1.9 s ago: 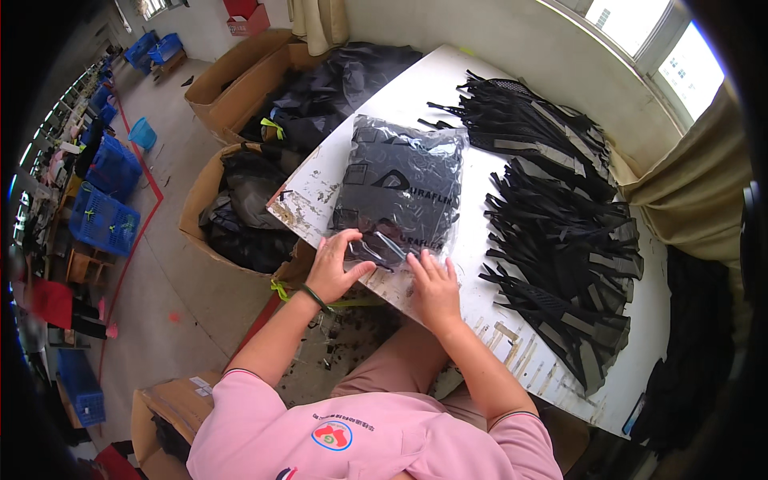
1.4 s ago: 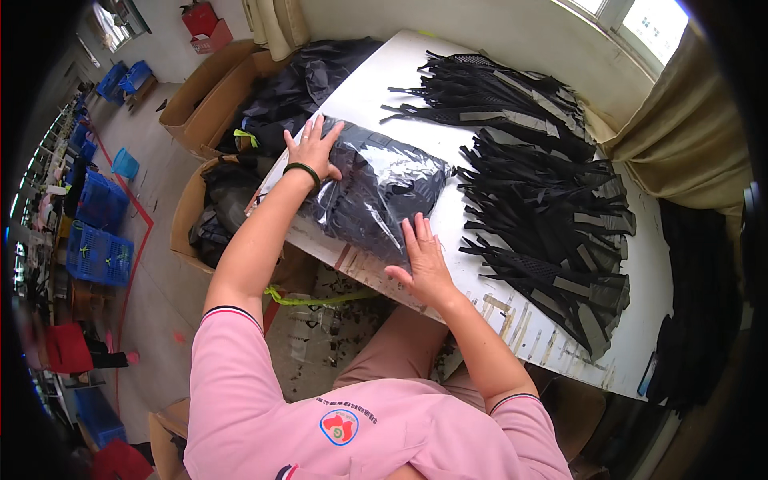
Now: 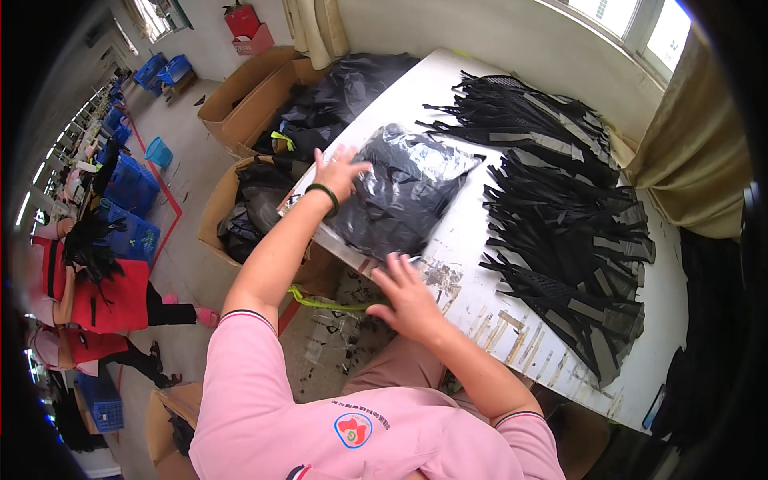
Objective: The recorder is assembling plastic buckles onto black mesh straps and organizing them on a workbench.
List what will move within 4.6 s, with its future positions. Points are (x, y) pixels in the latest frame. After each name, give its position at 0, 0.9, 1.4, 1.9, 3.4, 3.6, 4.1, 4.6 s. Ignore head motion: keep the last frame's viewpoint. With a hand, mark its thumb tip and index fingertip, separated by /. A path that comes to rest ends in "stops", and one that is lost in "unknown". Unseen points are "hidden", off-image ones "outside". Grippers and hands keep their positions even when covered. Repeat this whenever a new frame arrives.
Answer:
clear plastic bag of black buckles: (402, 192) (392, 192) (391, 191) hidden (390, 173) stops
bundle of black mesh straps: (91, 246) (91, 246) (91, 246) (518, 203) (562, 110) (549, 133) (541, 123) (539, 133)
large pile of black mesh straps with gray ends: (566, 252) (566, 252) (566, 252) (566, 252) (566, 252) (566, 252) (566, 252) (555, 278)
left hand: (353, 187)/(367, 163) (370, 226)/(372, 187) (335, 142)/(346, 137) (451, 110)/(459, 117) (593, 135)/(591, 138) (575, 175)/(571, 185) (534, 144)/(538, 157) (556, 161)/(531, 169)
right hand: (378, 308)/(382, 270) (411, 290)/(416, 258) (463, 227)/(465, 207) (581, 213)/(593, 197) (598, 113)/(564, 82) (575, 151)/(552, 123) (567, 173)/(563, 151) (534, 233)/(544, 204)

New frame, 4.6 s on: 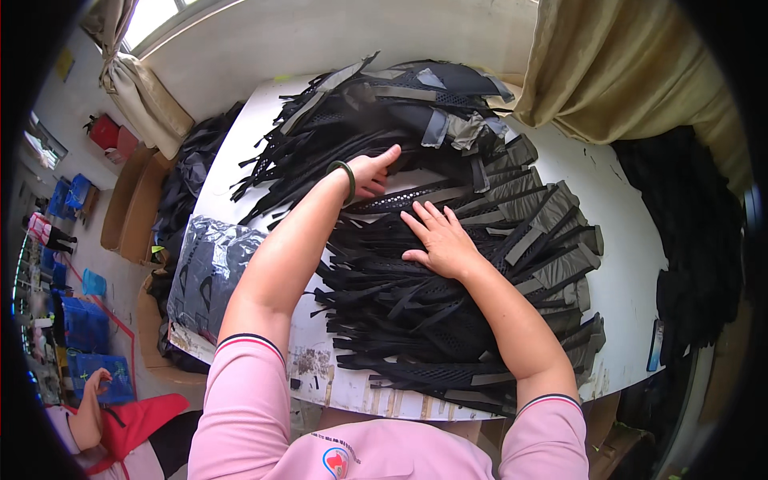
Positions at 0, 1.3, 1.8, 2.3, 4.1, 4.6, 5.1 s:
clear plastic bag of black buckles: (210, 274) (210, 274) (232, 293) (222, 304) (232, 300) (224, 299) (230, 304)
large pile of black mesh straps with gray ends: (456, 294) (435, 330) (418, 314) stops
left hand: (402, 155)/(385, 173) (349, 257)/(359, 234) (257, 360)/(241, 323) (256, 370)/(238, 331) (173, 299)/(170, 287) (158, 300)/(157, 285) (158, 290)/(162, 294)
right hand: (406, 256)/(408, 213) (447, 353)/(456, 314) (318, 373)/(312, 355) (294, 370)/(266, 336) (298, 373)/(272, 341) (303, 377)/(279, 342) (302, 376)/(278, 343)

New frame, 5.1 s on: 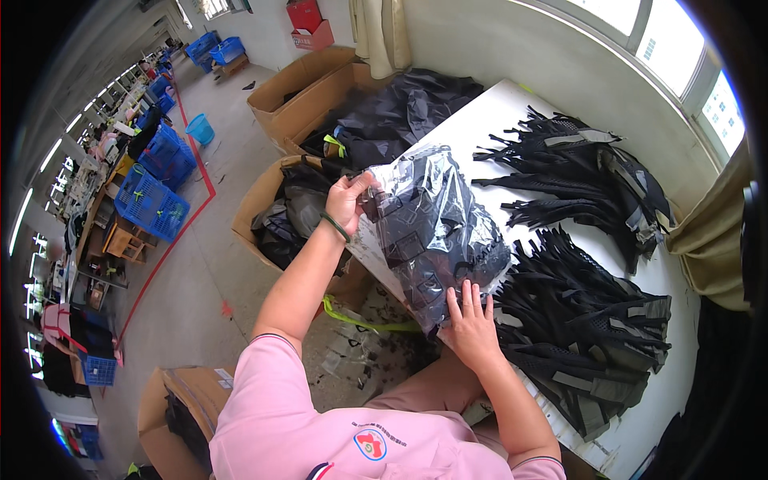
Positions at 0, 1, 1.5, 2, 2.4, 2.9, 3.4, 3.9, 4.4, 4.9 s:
clear plastic bag of black buckles: (434, 234) (446, 194) (415, 226) (420, 232) (414, 233) (416, 242) (430, 235) (443, 235) (444, 238) (447, 226)
left hand: (369, 175)/(368, 180) (378, 113)/(367, 123) (344, 155)/(336, 157) (413, 285)/(404, 233) (421, 293)/(416, 251) (428, 305)/(423, 272) (441, 274)/(434, 236) (393, 214)/(414, 219) (440, 266)/(434, 235) (459, 268)/(449, 237)
right hand: (449, 329)/(455, 291) (523, 199)/(520, 208) (426, 298)/(427, 296) (435, 326)/(431, 304) (436, 290)/(448, 248) (437, 307)/(444, 267) (487, 296)/(489, 282) (450, 333)/(451, 314) (453, 333)/(453, 313) (470, 301)/(462, 306)

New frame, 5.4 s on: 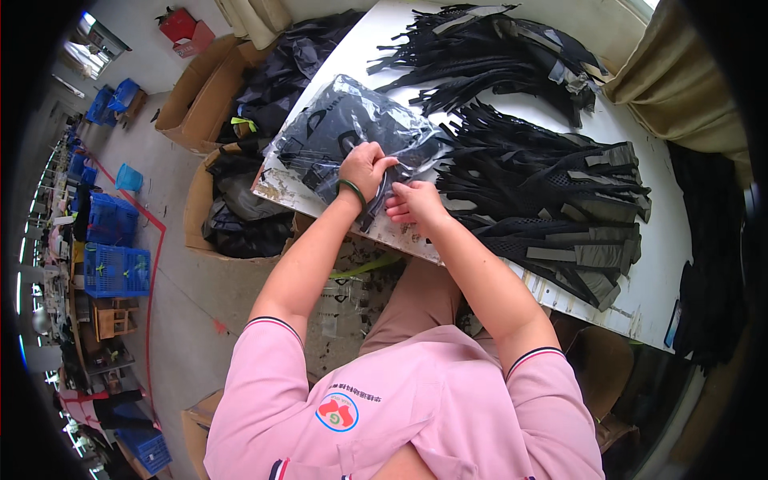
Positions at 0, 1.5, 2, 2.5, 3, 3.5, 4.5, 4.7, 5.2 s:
clear plastic bag of black buckles: (358, 138) (353, 169) (360, 154) (367, 140) (374, 126) (362, 132) (353, 136) stops
small black thread snips: hidden hidden hidden hidden hidden (467, 285) (415, 182) (419, 181) (417, 189)
left hand: (396, 160)/(379, 163) (353, 135)/(366, 124) unknown
right hand: (396, 185)/(393, 195) (415, 389)/(412, 392) (441, 367)/(439, 369) (420, 369)/(418, 366) (428, 355)/(434, 354) (480, 297)/(477, 290) (419, 186)/(426, 184) (421, 191)/(427, 188) (420, 200)/(423, 200)

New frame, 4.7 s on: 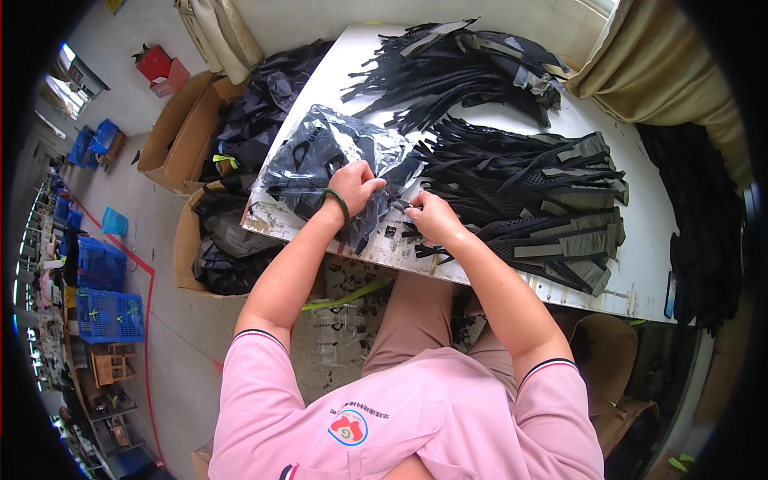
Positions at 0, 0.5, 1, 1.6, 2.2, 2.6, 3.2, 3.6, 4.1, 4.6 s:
small black thread snips: (406, 204) (405, 212) (395, 202) (404, 211) (413, 219) (423, 206) (400, 194) (415, 199) (414, 196) (435, 285)
left hand: (383, 183)/(368, 184) (387, 189)/(369, 186) (389, 181)/(375, 178) (387, 175)/(374, 178) (402, 198)/(374, 192) (394, 196)/(375, 198) (384, 182)/(372, 191) (319, 133)/(311, 151) (336, 188)/(315, 169) (305, 177)/(298, 166)
right hand: (409, 213)/(415, 210) (408, 221)/(411, 222) (395, 208)/(401, 214) (389, 197)/(384, 200) (414, 222)/(416, 226) (405, 212)/(412, 219) (397, 204)/(403, 205) (408, 207)/(414, 208) (406, 202)/(410, 204) (441, 286)/(431, 291)

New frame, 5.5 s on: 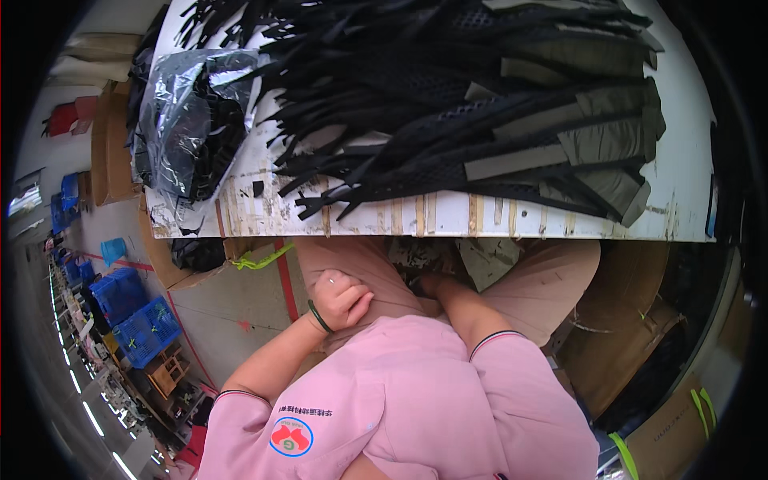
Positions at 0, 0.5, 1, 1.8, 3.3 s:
single black mesh strap with gray end: hidden hidden (497, 170) (532, 215) (546, 299)
left hand: (379, 294)/(376, 291) (385, 282)/(381, 277) (342, 181)/(337, 170) (261, 121)/(250, 112) (341, 224)/(356, 200)
right hand: (426, 284)/(426, 283) (421, 269)/(427, 265) (530, 168)/(534, 159) (367, 181)/(362, 168) (379, 234)/(374, 235)

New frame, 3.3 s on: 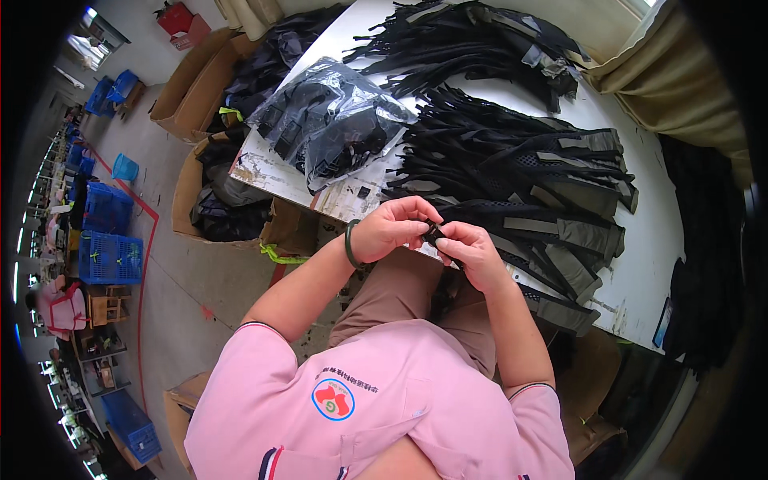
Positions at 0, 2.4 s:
single black mesh strap with gray end: (522, 296) (443, 281)
small black plastic buckle: (431, 232) (430, 247)
left hand: (426, 228)/(437, 219) (428, 237)/(424, 236)
right hand: (442, 241)/(437, 243) (430, 257)/(446, 245)

